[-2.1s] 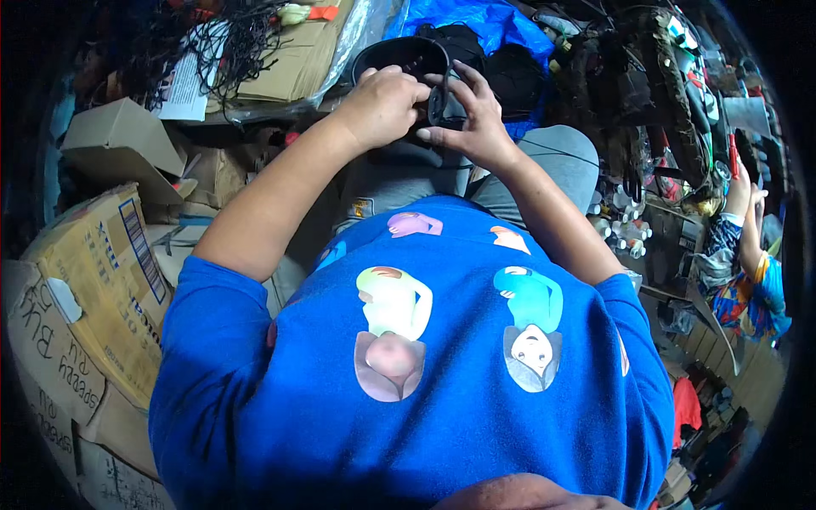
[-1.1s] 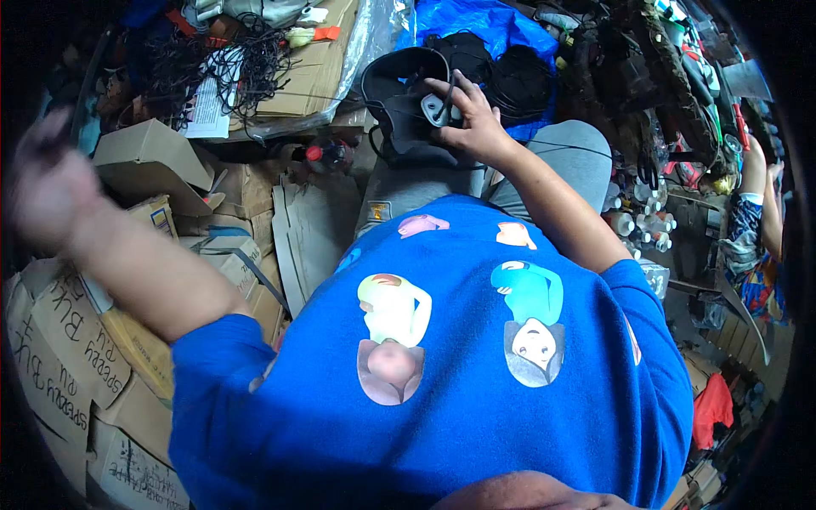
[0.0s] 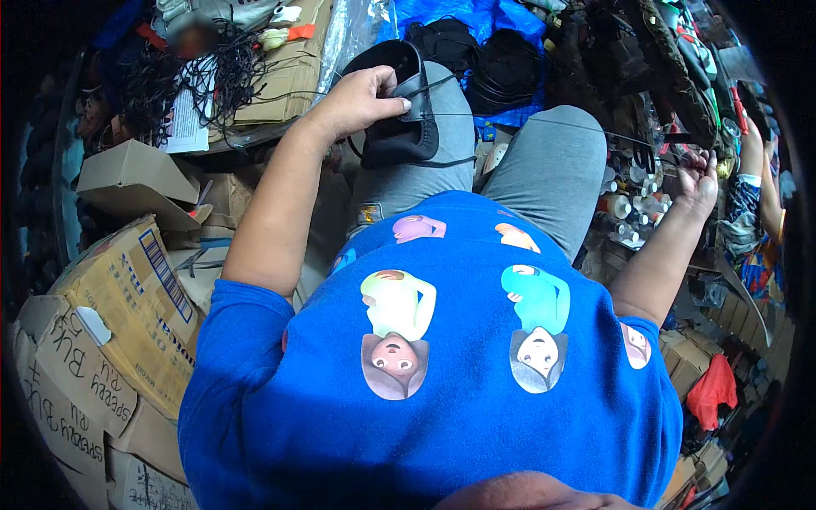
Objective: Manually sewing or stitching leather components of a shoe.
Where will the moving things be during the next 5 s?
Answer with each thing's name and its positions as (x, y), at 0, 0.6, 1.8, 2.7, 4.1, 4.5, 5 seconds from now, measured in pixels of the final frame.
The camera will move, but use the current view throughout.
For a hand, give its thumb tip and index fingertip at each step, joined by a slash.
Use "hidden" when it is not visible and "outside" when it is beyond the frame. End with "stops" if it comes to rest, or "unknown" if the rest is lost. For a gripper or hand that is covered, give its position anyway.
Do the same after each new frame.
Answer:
black leather shoe upper: (398, 108) (396, 108) (408, 109) (462, 128) (492, 164) stops
black sewing thread: (561, 124) (440, 115) (453, 115) (473, 135) (605, 181) stops
left hand: (407, 107)/(382, 101) (409, 112)/(387, 104) (434, 118)/(442, 105) (451, 128)/(453, 118) (407, 125)/(406, 105) (602, 150)/(619, 92) (625, 135)/(636, 134)
right hand: (712, 155)/(708, 150) (459, 119)/(452, 110) (445, 132)/(459, 87) (475, 159)/(486, 104) (756, 189)/(752, 153) (555, 194)/(543, 181) (653, 163)/(651, 150)

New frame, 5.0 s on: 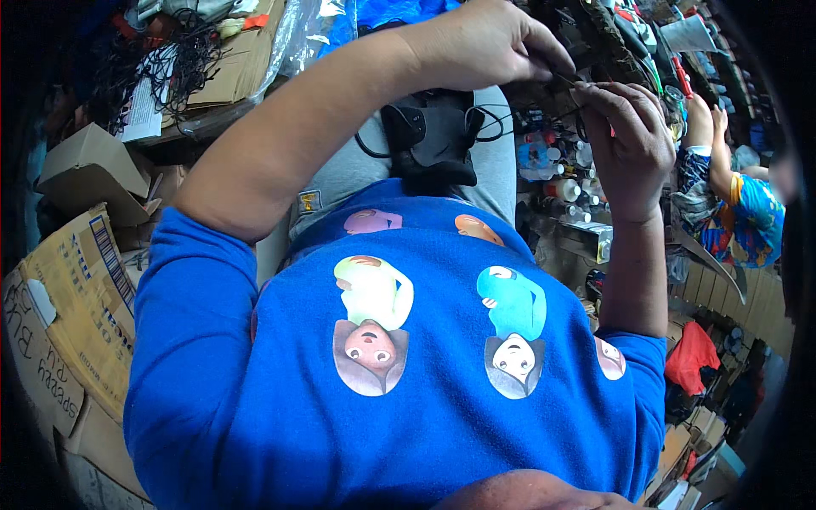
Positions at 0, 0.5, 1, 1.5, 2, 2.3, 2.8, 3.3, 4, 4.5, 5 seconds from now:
black leather shoe upper: (431, 134) (431, 134) (445, 130) (438, 127) (438, 127) (438, 127) (438, 127) (438, 127) (438, 127) (438, 127) (455, 125)
black sewing thread: (542, 117) (377, 100) (486, 153) (458, 140) (498, 134) (509, 131) (502, 148) (427, 107) (454, 145) (376, 128) hidden
left hand: (556, 74)/(567, 76) (169, 85)/(168, 73) (442, 147)/(435, 131) (386, 118)/(359, 118) (513, 85)/(510, 69) (491, 113)/(491, 104) (491, 140)/(472, 131) (333, 37)/(302, 39) (401, 176)/(365, 165) (300, 113)/(296, 97) (451, 144)/(447, 136)
right hand: (589, 102)/(584, 86) (612, 184)/(606, 179) (497, 160)/(504, 151) (520, 161)/(531, 176) (517, 152)/(486, 142) (542, 140)/(512, 134) (523, 149)/(496, 151) (510, 182)/(512, 202) (595, 118)/(593, 119) (578, 132)/(588, 136) (565, 241)/(543, 217)

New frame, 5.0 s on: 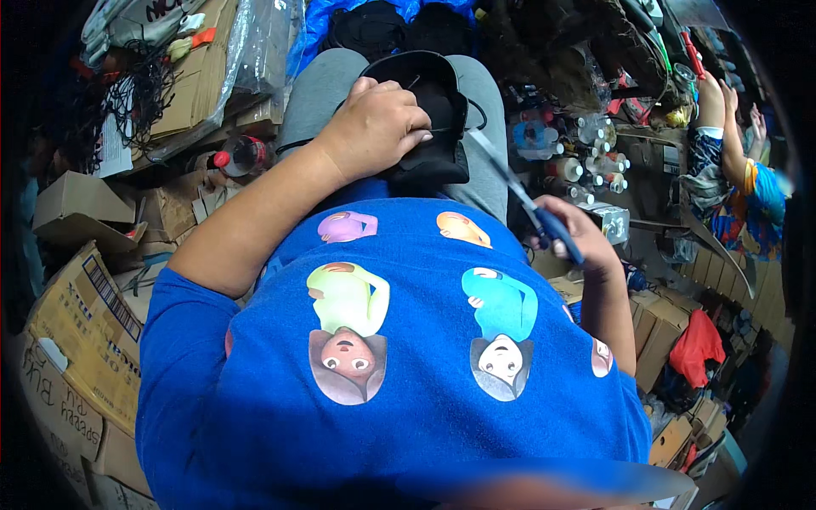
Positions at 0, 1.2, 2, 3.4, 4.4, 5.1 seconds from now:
black leather shoe upper: (427, 117) (416, 127) (270, 82) hidden hidden hidden
black sewing thread: hidden hidden hidden hidden (378, 99) (403, 85)
blue-handled scissors: (529, 204) (568, 165) hidden hidden hidden hidden
left hand: (423, 139)/(418, 131) (396, 89)/(394, 81) (213, 96)/(208, 87) (280, 129)/(288, 126) outside outside
right hand: (553, 248)/(531, 214) (584, 211)/(555, 182) (586, 103)/(599, 103) (581, 90)/(580, 74) (595, 49)/(581, 40) (549, 15)/(535, 7)

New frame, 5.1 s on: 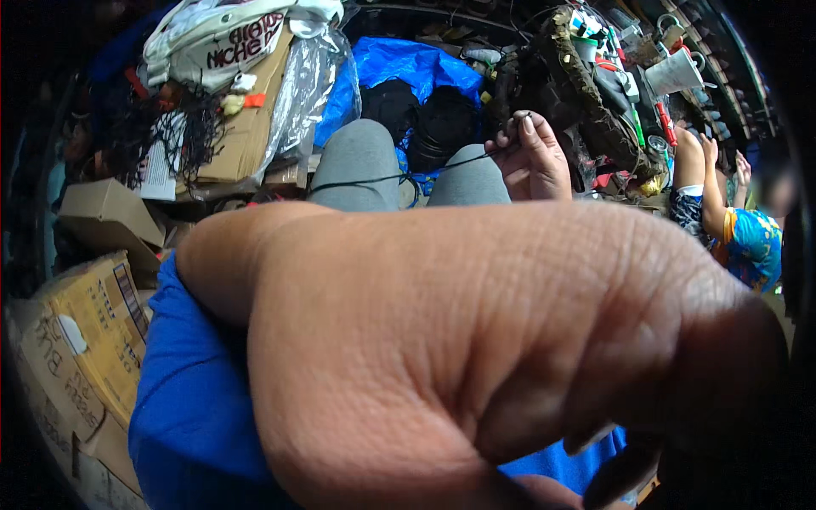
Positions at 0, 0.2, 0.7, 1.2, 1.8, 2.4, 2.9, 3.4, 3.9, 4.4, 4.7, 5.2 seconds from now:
black sewing thread: (414, 172) (423, 170) (449, 162) (444, 144) (437, 147) (441, 158) (439, 159) (438, 161) (457, 99) (517, 185) (529, 200) hidden
left hand: (552, 479)/(582, 472) (558, 375)/(595, 377) (487, 134)/(502, 117) (470, 96)/(456, 91) (466, 103)/(470, 99) (466, 114)/(468, 109) (463, 119)/(466, 115) (444, 126)/(445, 120) (367, 30)/(373, 19) (387, 61)/(388, 52) (420, 109)/(421, 105) (462, 166)/(467, 161)
right hand: (529, 122)/(519, 115) (524, 121)/(513, 108) (514, 131)/(509, 129) (509, 105)/(489, 100) (477, 110)/(469, 106) (480, 126)/(471, 124) (484, 125)/(473, 123) (466, 135)/(463, 140) (521, 179)/(515, 185) (579, 280)/(575, 280) (622, 298)/(616, 295) (521, 320)/(526, 316)

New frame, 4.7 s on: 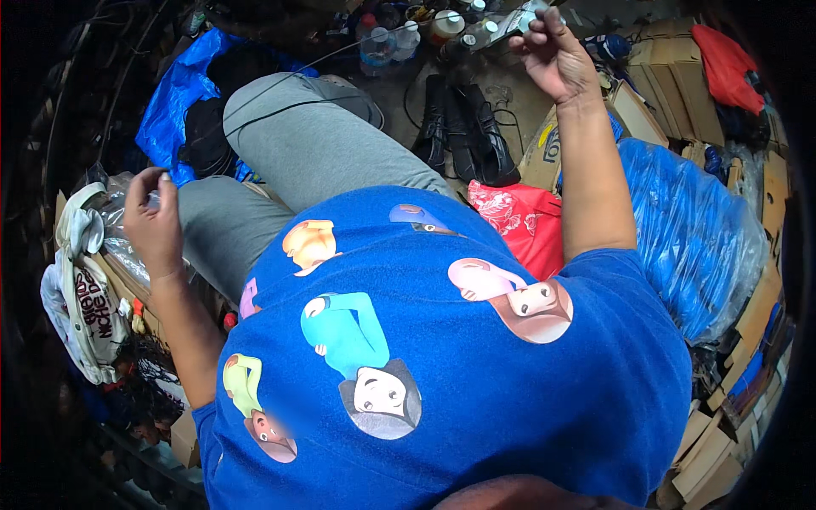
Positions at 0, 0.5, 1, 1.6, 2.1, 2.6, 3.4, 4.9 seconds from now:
black leather shoe upper: (485, 138) (485, 138) hidden hidden hidden (235, 51) (186, 162) (228, 180)
left hand: (163, 176)/(161, 171) (226, 153)/(228, 138) (519, 347)/(567, 330) (556, 359)/(593, 345) (551, 242)/(583, 213) (102, 169)/(126, 125) (144, 268)/(137, 243) (150, 251)/(161, 203)
right hand: (553, 16)/(543, 19) (493, 125)/(494, 115) (505, 162)/(506, 165) (512, 169)/(512, 161) (493, 78)/(486, 69) outside unknown

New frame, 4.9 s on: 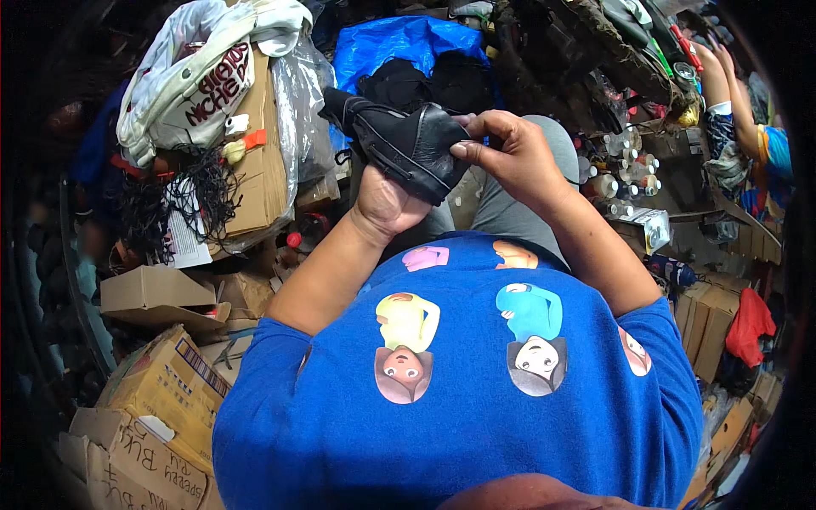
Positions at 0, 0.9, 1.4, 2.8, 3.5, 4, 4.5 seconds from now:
black leather shoe upper: (405, 143) (453, 163) (483, 172) (482, 158) (512, 144) (490, 145) (466, 174)
left hand: (392, 124)/(447, 114) (475, 268)/(492, 203) (488, 273)/(509, 190) (497, 233)/(513, 170) (480, 87)/(523, 111) (459, 89)/(500, 111) (451, 132)/(476, 145)
right hand: (457, 152)/(461, 138) (510, 202)/(509, 201) (551, 195)/(544, 203) (553, 216)/(539, 195) (557, 173)/(542, 165) (512, 139)/(491, 143) (521, 164)/(499, 154)

